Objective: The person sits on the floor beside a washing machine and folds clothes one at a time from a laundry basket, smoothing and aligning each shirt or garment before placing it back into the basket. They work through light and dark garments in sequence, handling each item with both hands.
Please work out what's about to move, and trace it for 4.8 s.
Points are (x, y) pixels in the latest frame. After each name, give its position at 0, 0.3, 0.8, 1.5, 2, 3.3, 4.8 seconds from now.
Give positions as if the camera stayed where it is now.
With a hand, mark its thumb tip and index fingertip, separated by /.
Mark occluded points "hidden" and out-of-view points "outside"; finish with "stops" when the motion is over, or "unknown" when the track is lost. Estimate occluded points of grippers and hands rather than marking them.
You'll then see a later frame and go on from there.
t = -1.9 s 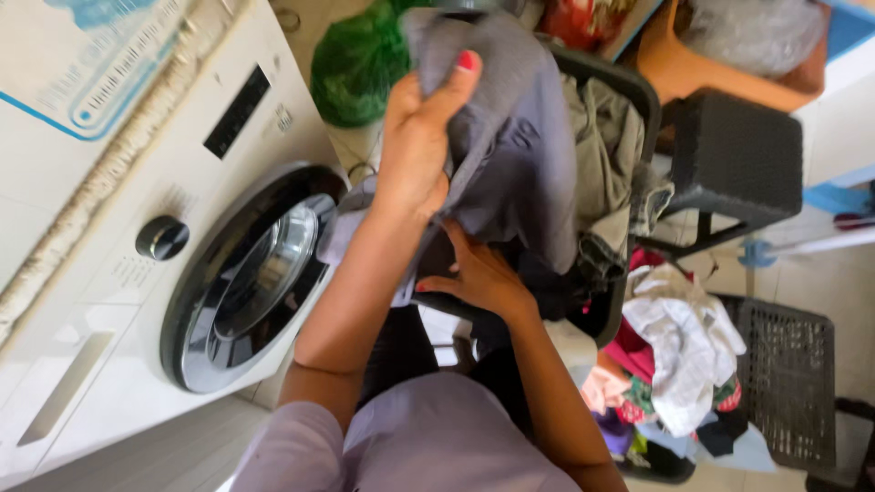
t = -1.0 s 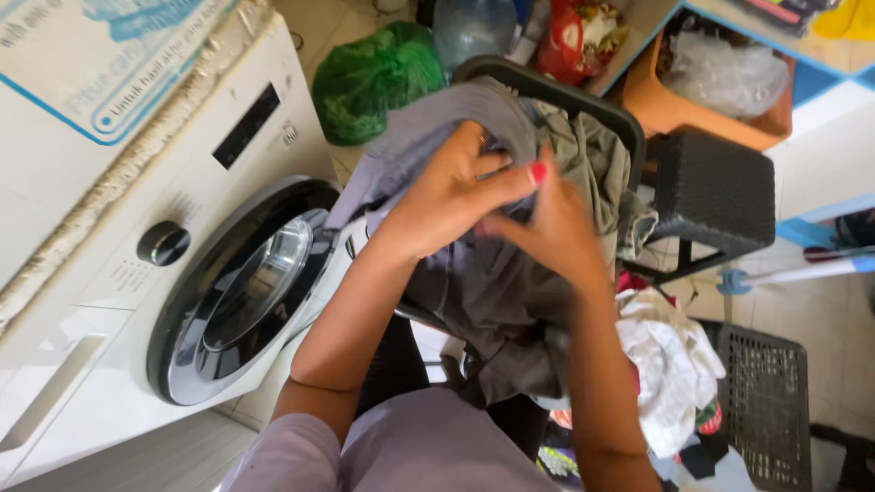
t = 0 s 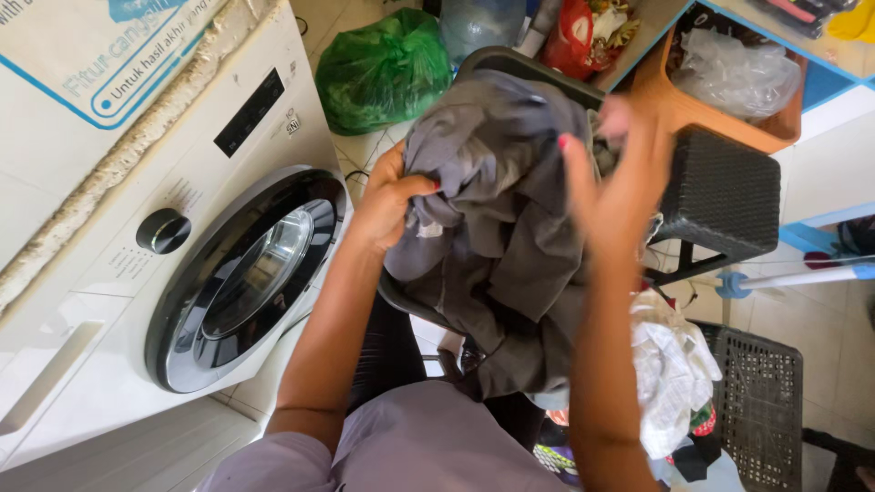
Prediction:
gray garment with printed lettering: (499, 232) (512, 233) (520, 249) (498, 245) (523, 254) (472, 258) (548, 262)
left hand: (437, 191)/(449, 137) (426, 204)/(430, 146) (455, 229)/(455, 170) (437, 210)/(426, 179) (452, 240)/(446, 193) (455, 244)/(444, 164) (491, 266)/(509, 224)
right hand: (562, 161)/(593, 136) (463, 214)/(466, 203) (452, 257)/(454, 244) (583, 185)/(588, 188) (466, 269)/(460, 266) (564, 234)/(563, 241) (708, 144)/(738, 143)

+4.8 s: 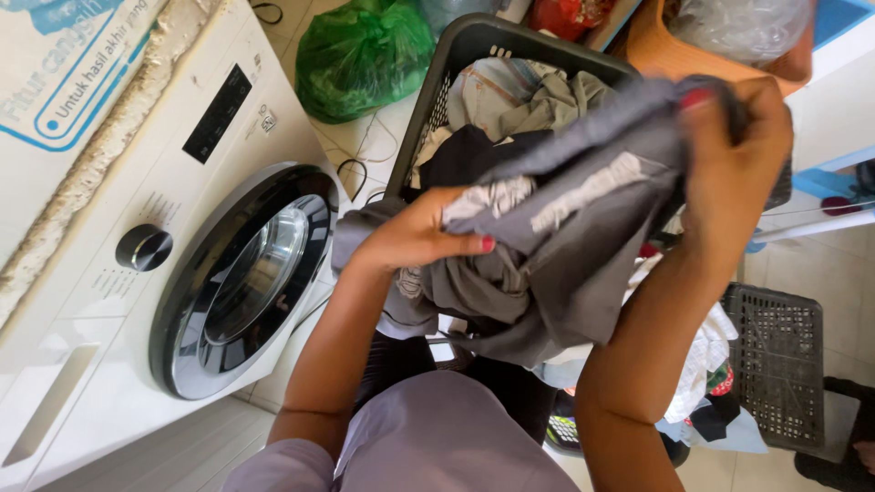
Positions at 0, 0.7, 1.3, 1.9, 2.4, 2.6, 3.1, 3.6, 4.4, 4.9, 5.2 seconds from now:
gray garment with printed lettering: (547, 239) (468, 244) (519, 209) (443, 199) (528, 153) (529, 193) (715, 339) (791, 409) hidden hidden hidden
navy shirt with logo patches: (472, 154) (472, 154) (472, 154) (472, 154) (472, 154) (472, 154) (472, 154) (472, 154) (472, 154) (500, 218) (472, 218)
left hand: (489, 248)/(504, 203) (455, 192)/(456, 168) (414, 194)/(409, 168) (360, 54)/(378, 42) (533, 222)/(512, 195) (534, 269)/(525, 229) (605, 328)/(638, 289) (548, 281)/(555, 251) (456, 241)/(451, 209) (459, 227)/(445, 203) (415, 196)/(423, 184)
right hand: (709, 97)/(742, 93) (474, 249)/(470, 218) (772, 172)/(786, 156) (539, 185)/(554, 177) (517, 240)/(557, 136) (570, 256)/(577, 223) (739, 408)/(759, 403) (780, 412)/(800, 415) (618, 297)/(628, 280) (456, 302)/(441, 281) (473, 300)/(484, 269)

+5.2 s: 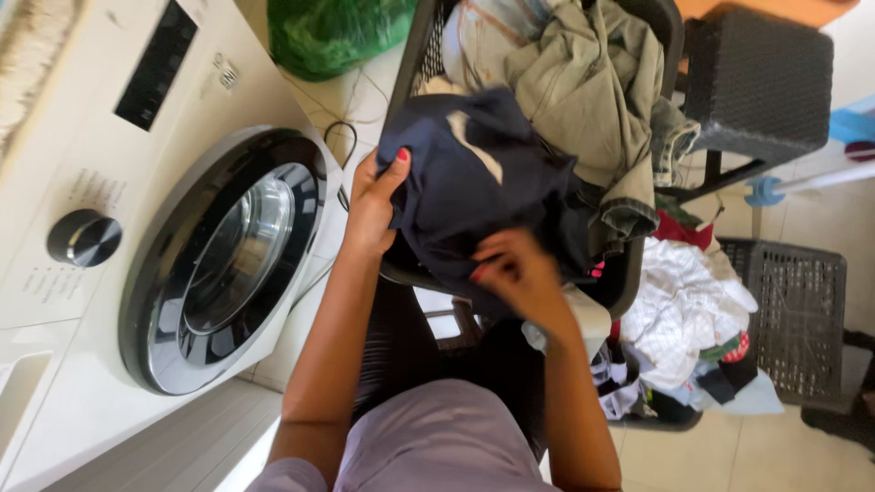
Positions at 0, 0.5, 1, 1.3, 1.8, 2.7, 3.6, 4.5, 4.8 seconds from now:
navy shirt with logo patches: (479, 184) (414, 152) (294, 243) (460, 85) (498, 153) (449, 218) (567, 158) (545, 177) (495, 173)
left hand: (410, 160)/(418, 146) (216, 98)/(204, 50) (230, 103)/(212, 48) (316, 58)/(293, 10) (508, 185)/(470, 92) (349, 142)/(366, 133) (491, 122)/(493, 91) (477, 145)/(474, 120) (492, 120)/(503, 100)
right hand: (478, 272)/(489, 239) (621, 87)/(647, 41) (502, 97)/(494, 53) outside (596, 81)/(601, 82) (484, 173)/(507, 93) (603, 58)/(653, 6) (730, 103)/(750, 86) (518, 198)/(516, 180)

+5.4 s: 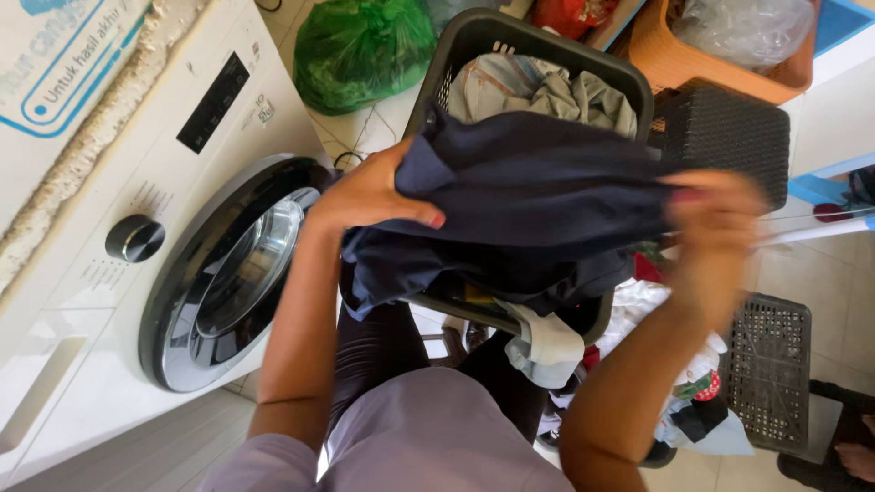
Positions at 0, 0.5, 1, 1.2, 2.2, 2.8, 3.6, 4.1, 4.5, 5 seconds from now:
navy shirt with logo patches: (513, 205) (542, 215) (534, 209) (614, 184) (492, 217) (547, 220) (521, 167) (557, 269) (463, 240) (463, 223)
left hand: (438, 230)/(443, 156) (428, 176)/(441, 166) (490, 203)/(475, 113) (466, 182)/(466, 157) (378, 113)/(397, 89) (512, 188)/(524, 183) (373, 58)/(312, 3) (472, 286)/(470, 262) (459, 149)/(469, 148) (427, 143)/(443, 130)
right hand: (667, 214)/(671, 208) (693, 223)/(768, 158) (609, 170)/(643, 162) (758, 59)/(846, 40) (520, 248)/(527, 211) (499, 260)/(544, 210) (645, 205)/(675, 170) (758, 162)/(780, 131) (535, 225)/(531, 212) (496, 248)/(498, 207)

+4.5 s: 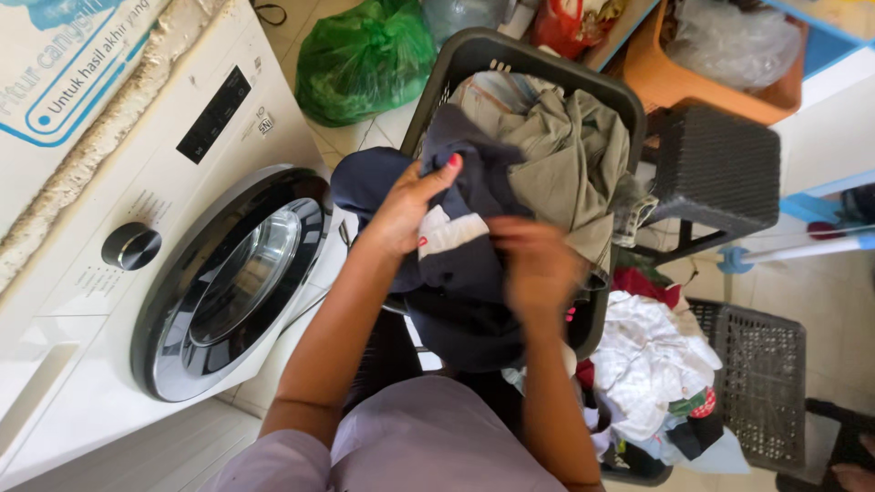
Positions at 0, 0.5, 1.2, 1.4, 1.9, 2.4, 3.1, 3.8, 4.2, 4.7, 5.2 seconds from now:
navy shirt with logo patches: (458, 253) (459, 236) (540, 239) (467, 267) (519, 256) (570, 246) (506, 228) (513, 247) (496, 251) (532, 241) (451, 199)
left hand: (455, 163)/(466, 162) (424, 157)/(441, 145) (441, 190)/(434, 141) (508, 227)/(521, 170) (458, 195)/(470, 170) (436, 192)/(449, 160) (436, 204)/(407, 127) (487, 194)/(472, 156) (491, 220)/(478, 159) (393, 129)/(395, 126) (252, 128)/(205, 98)
right hand: (530, 239)/(526, 226) (492, 261)/(494, 220) (757, 243)/(850, 208) (481, 257)/(522, 202) unknown

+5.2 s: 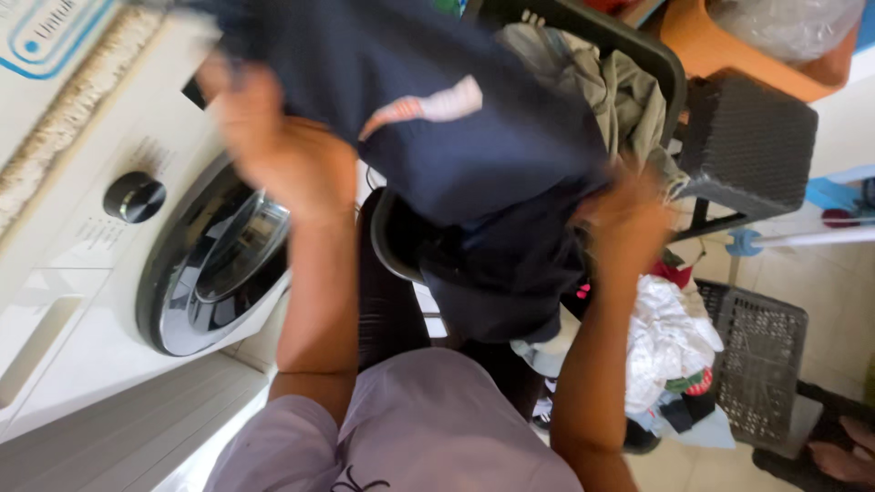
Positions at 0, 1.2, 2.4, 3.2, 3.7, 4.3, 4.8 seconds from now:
navy shirt with logo patches: (472, 164) (522, 192) (512, 199) (557, 205) (650, 208) (562, 168) (544, 172)
left hand: (261, 72)/(209, 35) (486, 173)/(475, 127) (536, 183)/(550, 151) (545, 207)/(547, 160) (467, 153)/(480, 108) (510, 144)/(522, 101) (457, 172)/(463, 114)
right hand: (615, 178)/(608, 160) (535, 240)/(634, 156) (496, 232)/(493, 215) (552, 231)/(615, 177) (872, 238)/outside (484, 215)/(485, 204) (487, 223)/(479, 194)

